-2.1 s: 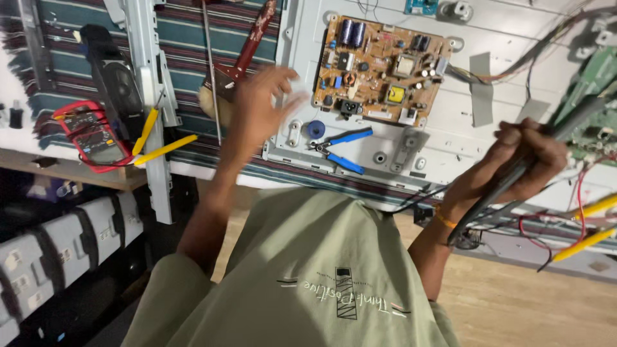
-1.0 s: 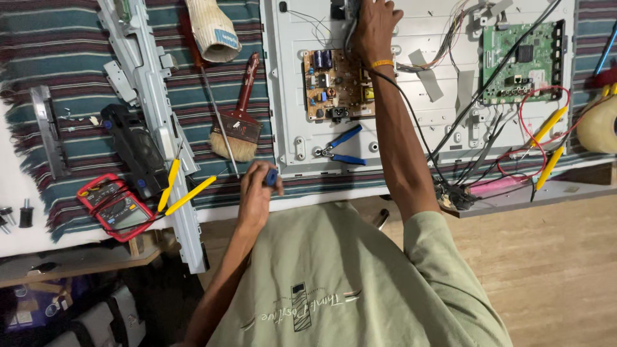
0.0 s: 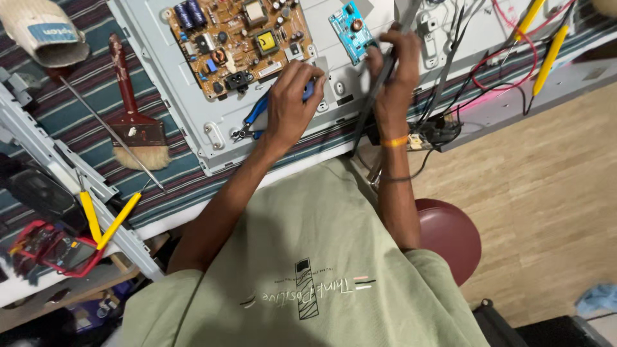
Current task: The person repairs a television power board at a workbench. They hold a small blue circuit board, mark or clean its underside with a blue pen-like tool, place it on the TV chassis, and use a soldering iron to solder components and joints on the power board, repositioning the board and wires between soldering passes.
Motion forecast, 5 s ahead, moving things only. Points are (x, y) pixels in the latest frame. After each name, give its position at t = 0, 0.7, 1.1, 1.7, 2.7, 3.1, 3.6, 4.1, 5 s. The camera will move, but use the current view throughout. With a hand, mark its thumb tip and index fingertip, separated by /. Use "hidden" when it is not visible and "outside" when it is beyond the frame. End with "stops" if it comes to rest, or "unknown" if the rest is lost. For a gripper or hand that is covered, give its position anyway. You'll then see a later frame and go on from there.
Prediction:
grey soldering iron: (395, 46) (378, 53) (386, 64) (387, 120) (397, 125) (393, 126) (392, 121) (386, 117) (387, 117)
small blue circuit board: (351, 32) (354, 41) (355, 48) (354, 60) (355, 67) stops
small blue solder spool: (308, 91) (329, 57) (333, 73) (340, 84) hidden hidden hidden hidden hidden
left hand: (323, 81)/(318, 78) (335, 52)/(333, 41) (336, 71)/(336, 54) (341, 79)/(344, 67) (339, 87)/(343, 76) (340, 87)/(344, 76) (341, 86)/(345, 75) (340, 92)/(346, 76) (340, 86)/(345, 76)
right hand: (377, 54)/(384, 41) (356, 74)/(366, 55) (369, 73)/(375, 61) (373, 131)/(396, 112) (388, 124)/(400, 119) (384, 124)/(399, 117) (383, 121)/(394, 119) (378, 116)/(389, 112) (378, 116)/(389, 112)

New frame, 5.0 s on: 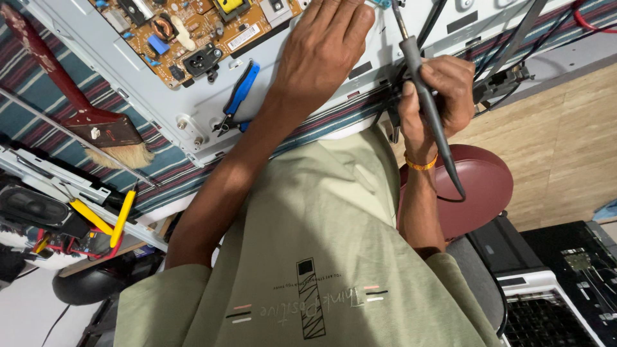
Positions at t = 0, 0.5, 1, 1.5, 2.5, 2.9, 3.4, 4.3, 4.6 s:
grey soldering iron: (421, 81) (428, 83) (446, 71) outside outside outside outside outside outside
small blue circuit board: (382, 3) (381, 2) outside outside outside outside outside stops
small blue solder spool: hidden hidden (319, 95) (127, 128) (149, 121) stops
left hand: (355, 31)/(362, 19) (354, 30)/(363, 16) (327, 79)/(325, 67) (132, 101)/(121, 97) (212, 1)/outside outside outside outside outside
right hand: (408, 79)/(424, 73) (417, 82)/(434, 75) (437, 76)/(457, 61) (385, 7)/outside (232, 10)/outside outside outside outside outside

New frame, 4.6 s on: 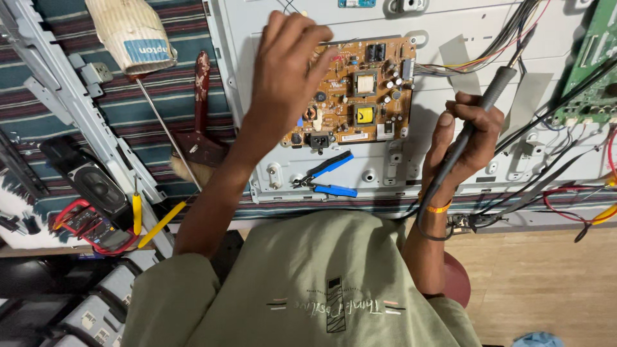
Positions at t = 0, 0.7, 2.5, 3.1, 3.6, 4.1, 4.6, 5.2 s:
grey soldering iron: (485, 103) (487, 105) (454, 70) (438, 79) (433, 82) (434, 79) (425, 70) (417, 68)
small blue circuit board: (357, 3) (357, 3) (371, 5) (372, 10) hidden hidden hidden hidden
left hand: (333, 52)/(325, 36) (283, 21)/outside (358, 12)/(361, 5) (353, 21)/(358, 15) (351, 29)/(354, 18) (352, 32)/(355, 24) (344, 45)/(352, 35) (345, 46)/(353, 37)
right hand: (449, 112)/(460, 110) (450, 114)/(462, 113) (429, 92)/(434, 80) (428, 94)/(449, 72) (426, 93)/(440, 76) (427, 86)/(445, 74) (414, 72)/(427, 60) (406, 71)/(419, 57)

